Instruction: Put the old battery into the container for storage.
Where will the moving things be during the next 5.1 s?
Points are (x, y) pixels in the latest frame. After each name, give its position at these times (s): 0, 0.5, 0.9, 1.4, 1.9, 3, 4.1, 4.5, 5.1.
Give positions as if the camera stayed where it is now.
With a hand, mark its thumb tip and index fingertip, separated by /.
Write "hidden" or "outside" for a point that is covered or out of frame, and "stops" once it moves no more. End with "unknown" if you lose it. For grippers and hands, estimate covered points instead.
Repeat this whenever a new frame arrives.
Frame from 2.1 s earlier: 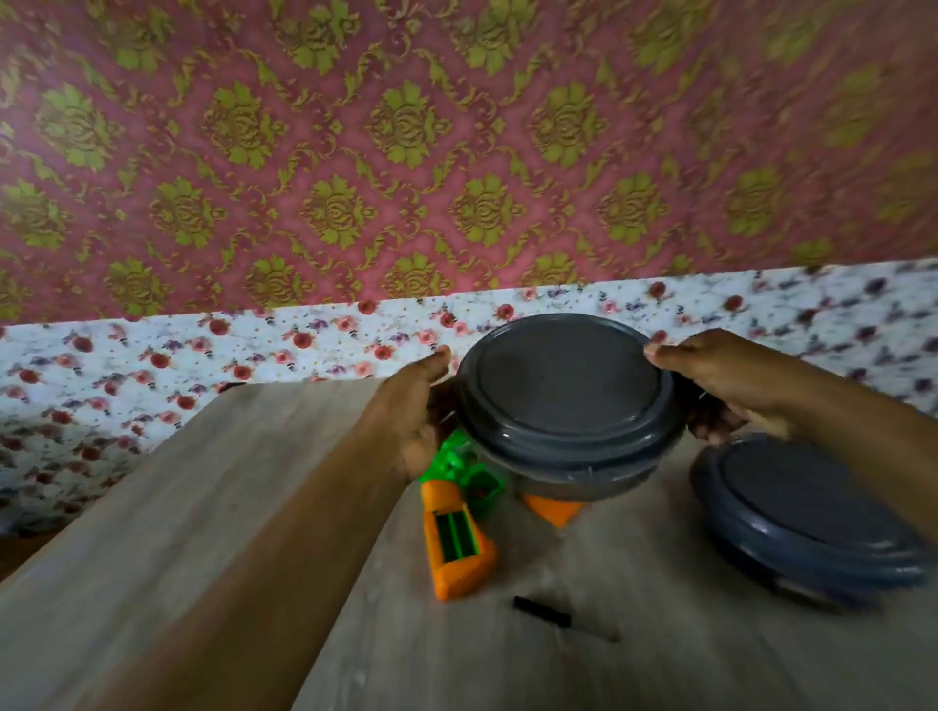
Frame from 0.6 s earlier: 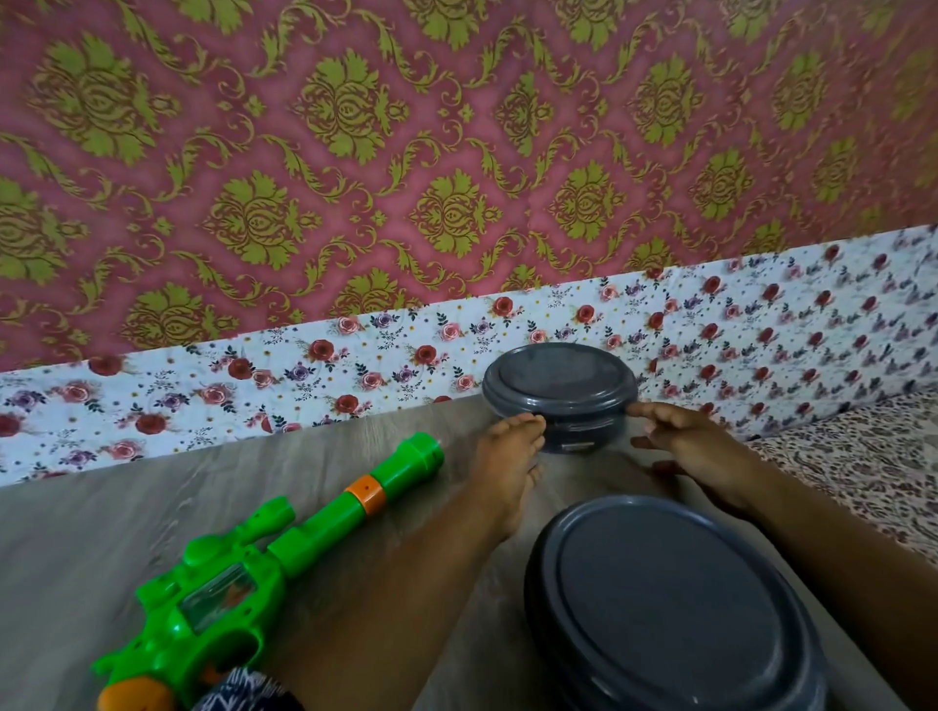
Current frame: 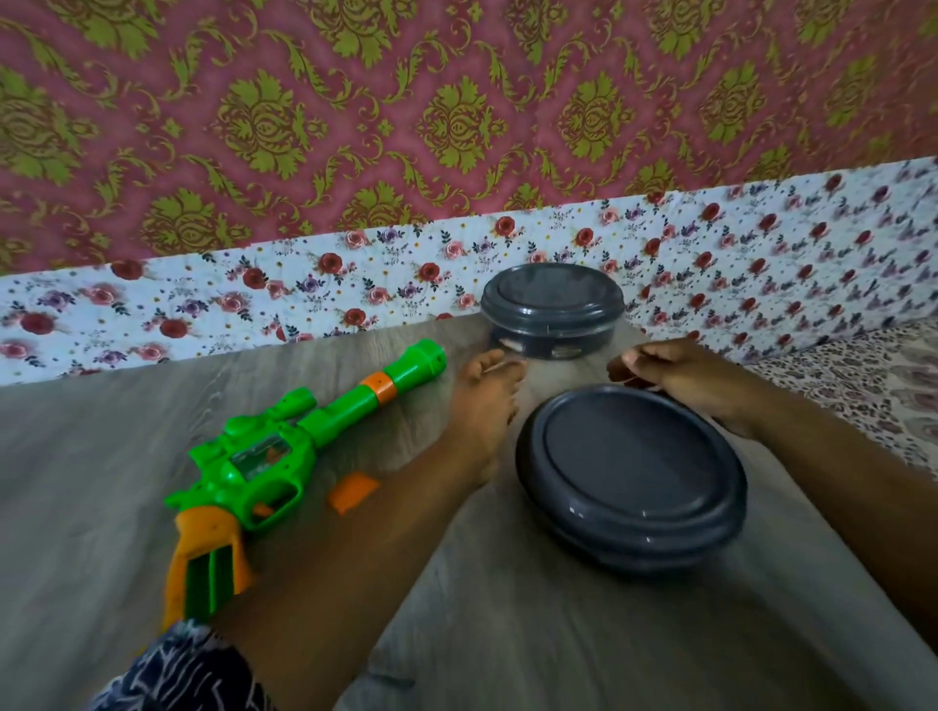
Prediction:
translucent grey round container base: (627, 501) (621, 527) (614, 533) (604, 522) (635, 557) (638, 569) (622, 574) (627, 553) (621, 558)
dark grey round lid: (635, 460) (623, 486) (614, 495) (604, 482) (636, 514) (646, 519) (621, 515) (614, 420) (597, 401)
left hand: (519, 366)/(525, 353) (672, 623)/(512, 454) (673, 640)/(487, 454) (653, 638)/(484, 460) (696, 684)/(496, 454) (656, 692)/(475, 448) (658, 694)/(477, 457) (664, 698)/(477, 451) outside/(482, 463)
right hand: (616, 353)/(601, 370) (583, 416)/(582, 392) (564, 412)/(624, 405) (591, 391)/(656, 409) (527, 410)/(598, 443) (534, 399)/(577, 430) (561, 616)/(555, 438) (608, 464)/(574, 408) (582, 448)/(574, 366)

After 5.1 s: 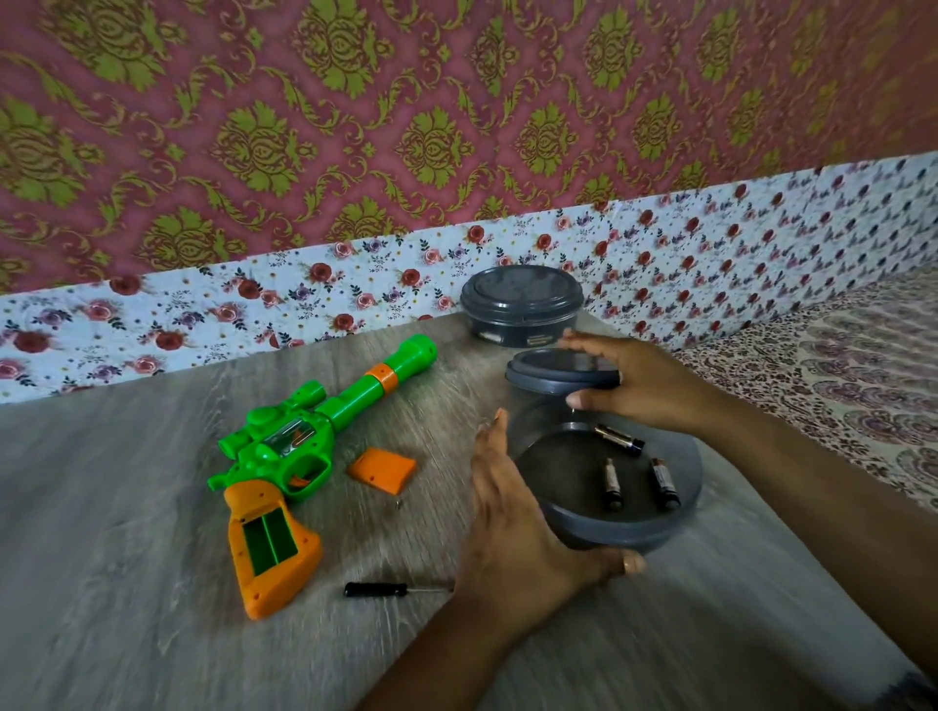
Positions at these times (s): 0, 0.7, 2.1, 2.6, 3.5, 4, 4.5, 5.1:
black and copper AA battery: (619, 438) (605, 429) (451, 452) (434, 509) (429, 516) (426, 516) (428, 519) (417, 517)
black and copper AA battery: (611, 482) hidden (601, 491) (556, 444) (446, 528) (446, 528) (439, 547) (429, 514)
black and copper AA battery: (664, 484) hidden (626, 500) (584, 465) (501, 529) (459, 562) (457, 556) (459, 528)
left hand: (651, 568)/(498, 404) (577, 399)/(604, 394) (457, 457)/(459, 453) (439, 512)/(425, 503) (430, 512)/(412, 504) (434, 513)/(411, 512) (425, 520)/(417, 522) (425, 515)/(414, 529)
right hand: (566, 400)/(553, 338) (580, 508)/(567, 491) (593, 501)/(574, 469) (545, 458)/(535, 432) (463, 524)/(447, 496) (446, 526)/(437, 508) (441, 565)/(431, 520) (446, 510)/(433, 498)

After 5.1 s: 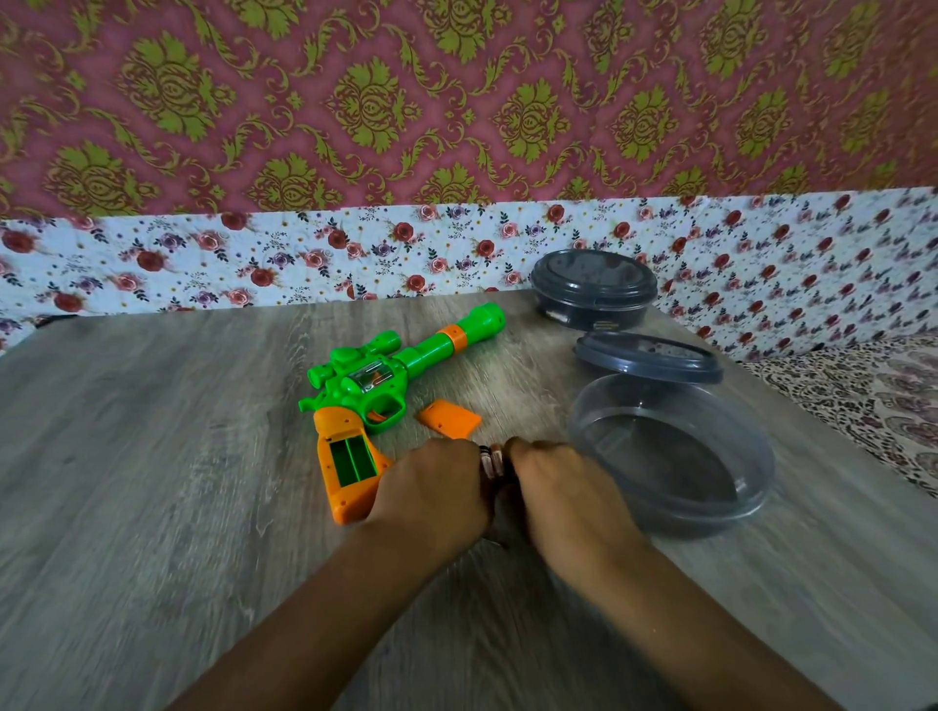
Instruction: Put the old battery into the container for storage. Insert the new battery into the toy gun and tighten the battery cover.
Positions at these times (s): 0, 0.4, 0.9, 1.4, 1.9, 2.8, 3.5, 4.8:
translucent grey round container base: (671, 450) (671, 450) (671, 450) (689, 477) (704, 484) (690, 476) (687, 488) (698, 437)
dark grey round lid: (648, 356) (648, 356) (652, 359) (692, 413) (701, 429) (690, 432) (690, 450) (703, 402)
left hand: (493, 464)/(481, 474) (492, 450)/(482, 435) (657, 522)/(645, 455) (641, 513)/(618, 414) (646, 517)/(662, 404) (663, 378)/(616, 362) (619, 375)/(602, 373) (667, 371)/(612, 363)
right hand: (515, 461)/(503, 450) (589, 401)/(586, 401) (675, 389)/(662, 347) (733, 465)/(730, 427) (730, 507)/(728, 442) (734, 352)/(752, 394) (699, 366)/(699, 401) (754, 350)/(767, 383)

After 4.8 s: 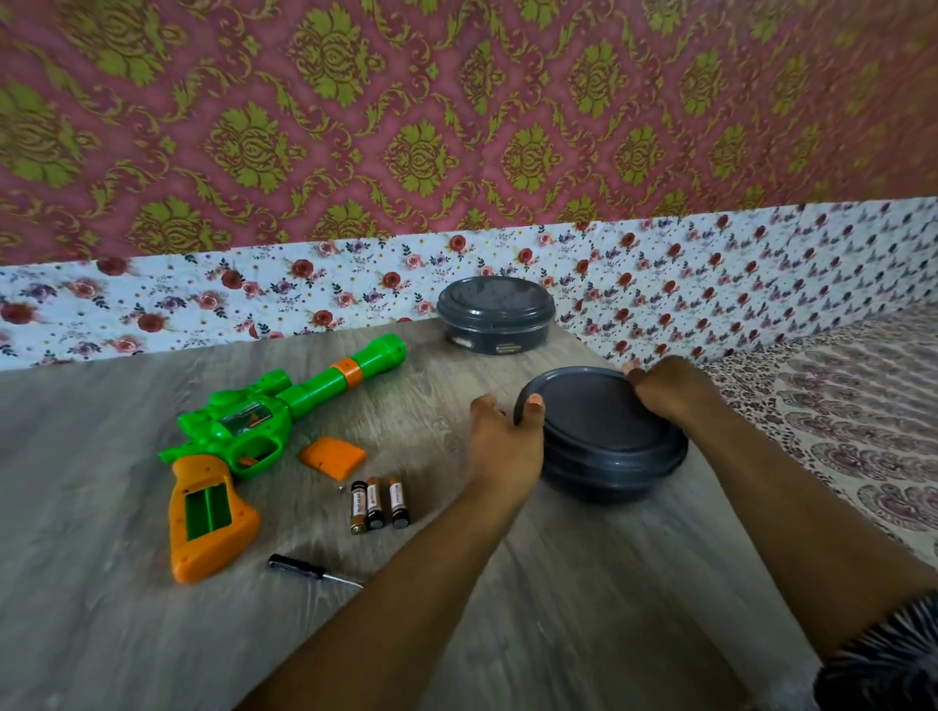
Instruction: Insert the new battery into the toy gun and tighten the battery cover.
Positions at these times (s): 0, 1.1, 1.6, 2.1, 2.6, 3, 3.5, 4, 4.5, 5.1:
translucent grey round container base: (602, 450) (565, 440) stops
dark grey round lid: (602, 415) (418, 464) stops
green and orange toy gun: (255, 419) (255, 417) (234, 398) (244, 385) (234, 382) (238, 386) (246, 387) stops
black and copper AA battery: (399, 501) (399, 501) (397, 490) (319, 390) (195, 450) (208, 477) (211, 484) (199, 493) stops
left hand: (532, 389)/(491, 385) (248, 474)/(171, 464) (219, 441)/(186, 477) (115, 407)/(211, 427) (98, 425)/(206, 422) (103, 427)/(202, 419) (126, 422)/(200, 432) (163, 423)/(205, 437) (157, 426)/(200, 440) (161, 425)/(192, 433)
right hand: (626, 362)/(643, 392) (354, 456)/(369, 448) (383, 521)/(385, 481) (320, 419)/(292, 367) (202, 457)/(185, 439) (218, 464)/(205, 449) (235, 457)/(211, 455) (228, 465)/(200, 474) (237, 463)/(208, 478) (341, 548)/(351, 494)

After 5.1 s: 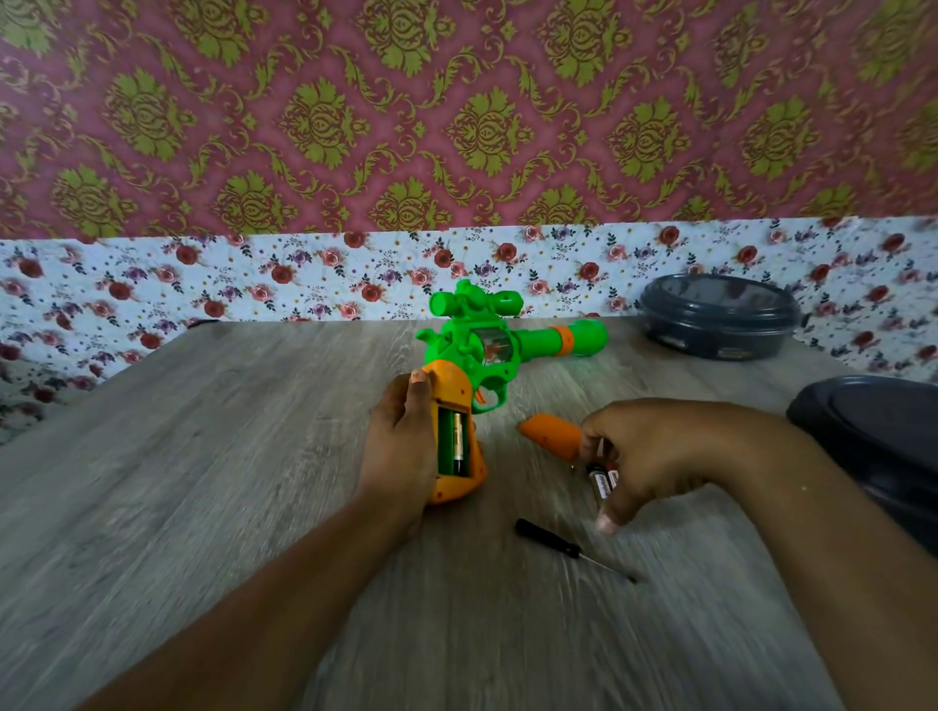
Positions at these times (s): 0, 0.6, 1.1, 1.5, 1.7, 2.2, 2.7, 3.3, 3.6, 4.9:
green and orange toy gun: (490, 347) (488, 350) (486, 348) (485, 348) (486, 348) (485, 349) (484, 351) (515, 348) (510, 352) (497, 353)
black and copper AA battery: (601, 485) (529, 393) (455, 452) (454, 451) (460, 429) (452, 447) (446, 435) (468, 437) (477, 438) hidden
black and copper AA battery: (616, 481) (616, 481) (616, 481) (616, 481) (616, 481) (616, 481) (616, 481) (616, 481) (569, 490) (467, 453)
left hand: (423, 365)/(450, 378) (418, 369)/(447, 381) (418, 373)/(449, 385) (416, 370)/(449, 386) (421, 371)/(452, 391) (418, 371)/(451, 390) (410, 363)/(453, 392) (472, 414)/(477, 403) (462, 413)/(475, 393) (460, 404)/(470, 410)
right hand: (590, 530)/(584, 475) (513, 426)/(507, 357) (443, 483)/(434, 411) (444, 471)/(434, 445) (465, 418)/(454, 421) (449, 419)/(460, 412) (456, 463)/(459, 437) (473, 405)/(503, 410) (547, 477)/(546, 452) (464, 476)/(445, 437)

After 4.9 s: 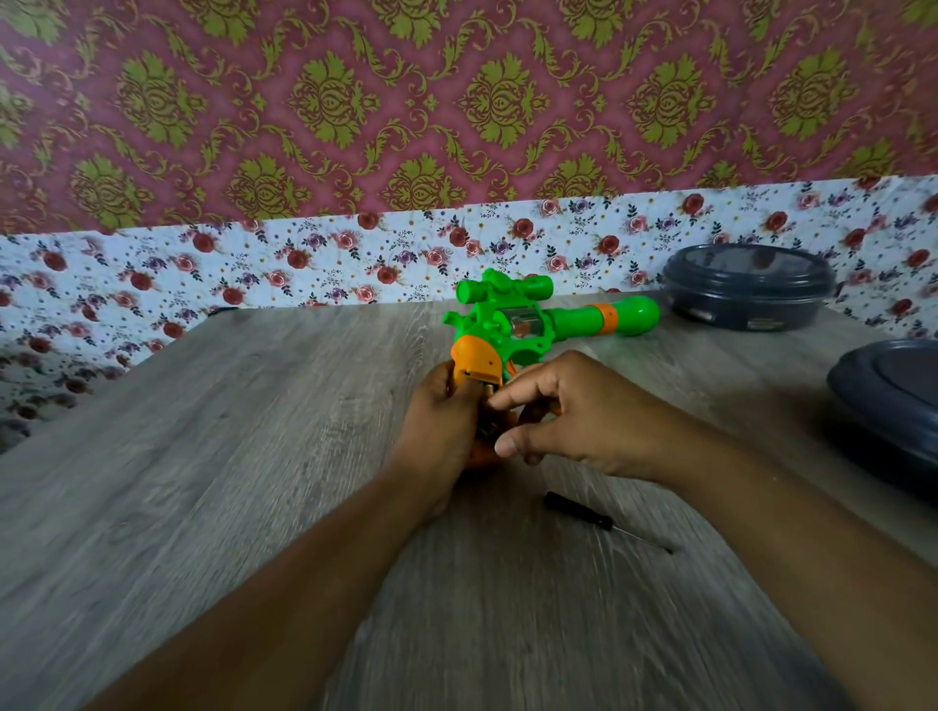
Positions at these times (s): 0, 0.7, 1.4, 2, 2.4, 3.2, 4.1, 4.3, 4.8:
green and orange toy gun: (520, 327) (513, 326) (519, 325) (520, 324) (514, 326) (515, 318) (524, 312) (526, 313) (539, 313)
orange battery cover: (572, 407) (572, 407) (572, 407) (572, 407) (589, 413) (476, 392) (481, 386) (484, 386) (497, 396)
black and copper AA battery: (494, 427) (480, 407) (485, 404) (486, 403) (478, 405) hidden hidden hidden hidden
left hand: (483, 379)/(494, 385) (440, 338)/(508, 381) (441, 340)/(504, 363) (433, 341)/(494, 363) (428, 339)/(474, 358) (445, 347)/(494, 359) (456, 351)/(495, 353) (460, 353)/(486, 344) (481, 361)/(499, 336)
right hand: (492, 449)/(471, 411) (491, 421)/(485, 421) (491, 419)/(472, 412) (561, 380)/(505, 362) (628, 425)/(559, 386) (475, 426)/(466, 372) (485, 416)/(494, 363) (486, 420)/(499, 376) (519, 398)/(523, 372)

